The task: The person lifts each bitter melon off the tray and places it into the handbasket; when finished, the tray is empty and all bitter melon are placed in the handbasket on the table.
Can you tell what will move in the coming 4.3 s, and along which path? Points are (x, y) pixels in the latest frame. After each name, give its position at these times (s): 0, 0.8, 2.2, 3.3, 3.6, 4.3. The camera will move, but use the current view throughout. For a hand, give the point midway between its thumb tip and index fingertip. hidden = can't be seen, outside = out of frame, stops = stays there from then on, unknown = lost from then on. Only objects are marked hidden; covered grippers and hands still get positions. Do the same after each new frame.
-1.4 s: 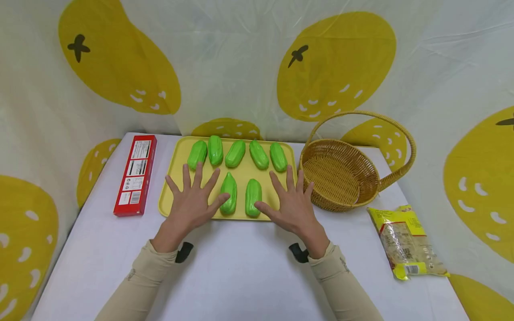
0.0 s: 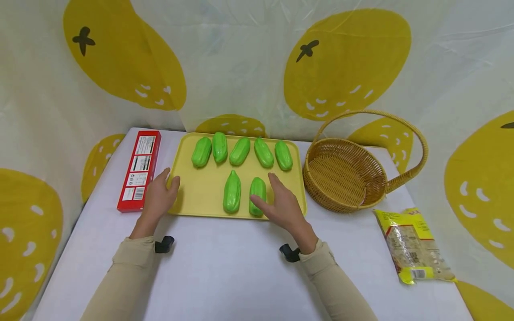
green bitter melon: (257, 196) (254, 193) (257, 184) (286, 173) (299, 165) (317, 163)
right hand: (266, 185) (255, 192) (258, 184) (289, 169) (302, 164) (322, 160)

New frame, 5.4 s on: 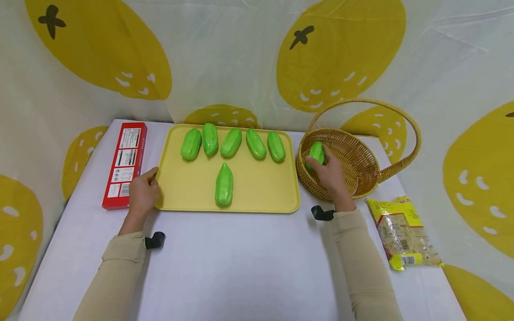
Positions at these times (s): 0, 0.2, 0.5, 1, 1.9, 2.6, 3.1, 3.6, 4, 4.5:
right hand: (322, 150) (321, 149) (319, 149) (317, 151) (319, 152) (311, 145) (282, 152) (251, 164) (234, 172) (226, 176)

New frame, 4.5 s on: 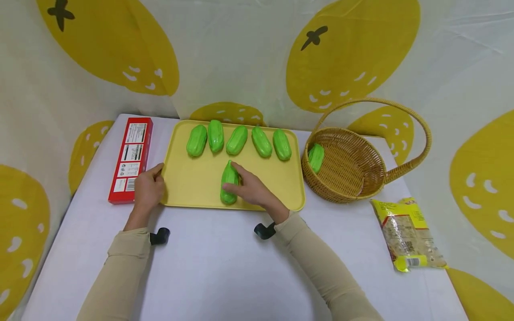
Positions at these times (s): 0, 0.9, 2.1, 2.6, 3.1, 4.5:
green bitter melon: (229, 184) (229, 184) (251, 166) (282, 158) (304, 156) (330, 164)
right hand: (231, 173) (228, 177) (254, 159) (290, 149) (312, 149) (339, 155)

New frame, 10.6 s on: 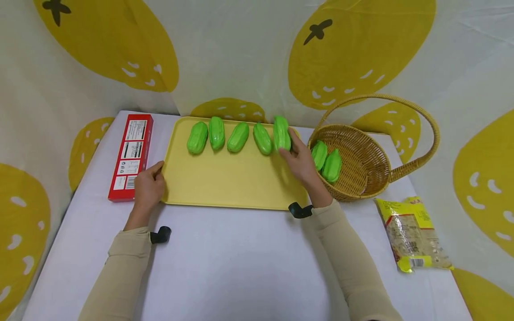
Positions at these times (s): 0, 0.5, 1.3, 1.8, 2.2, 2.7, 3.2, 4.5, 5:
green bitter melon: (282, 136) (299, 144) (334, 155) (346, 156) (351, 157) (349, 161) (349, 163) (360, 177) (360, 177)
right hand: (290, 137) (308, 148) (344, 159) (357, 157) (363, 158) (358, 160) (359, 162) (342, 151) (317, 147)

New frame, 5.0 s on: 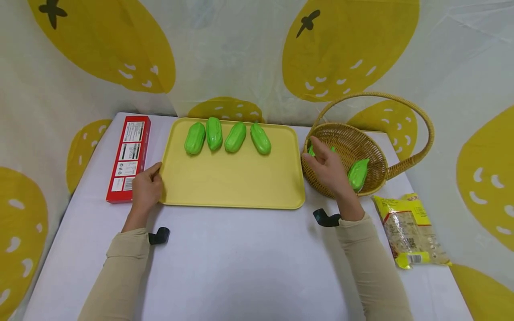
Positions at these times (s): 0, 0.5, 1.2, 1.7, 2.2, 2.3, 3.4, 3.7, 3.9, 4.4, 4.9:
green bitter melon: (260, 138) (260, 138) (260, 138) (260, 138) (258, 137) (258, 137) (257, 136) (257, 136) (258, 136) (264, 134) (283, 140)
right hand: (313, 145) (295, 138) (275, 134) (267, 131) (263, 132) (262, 132) (261, 132) (261, 133) (262, 133) (269, 133) (291, 141)

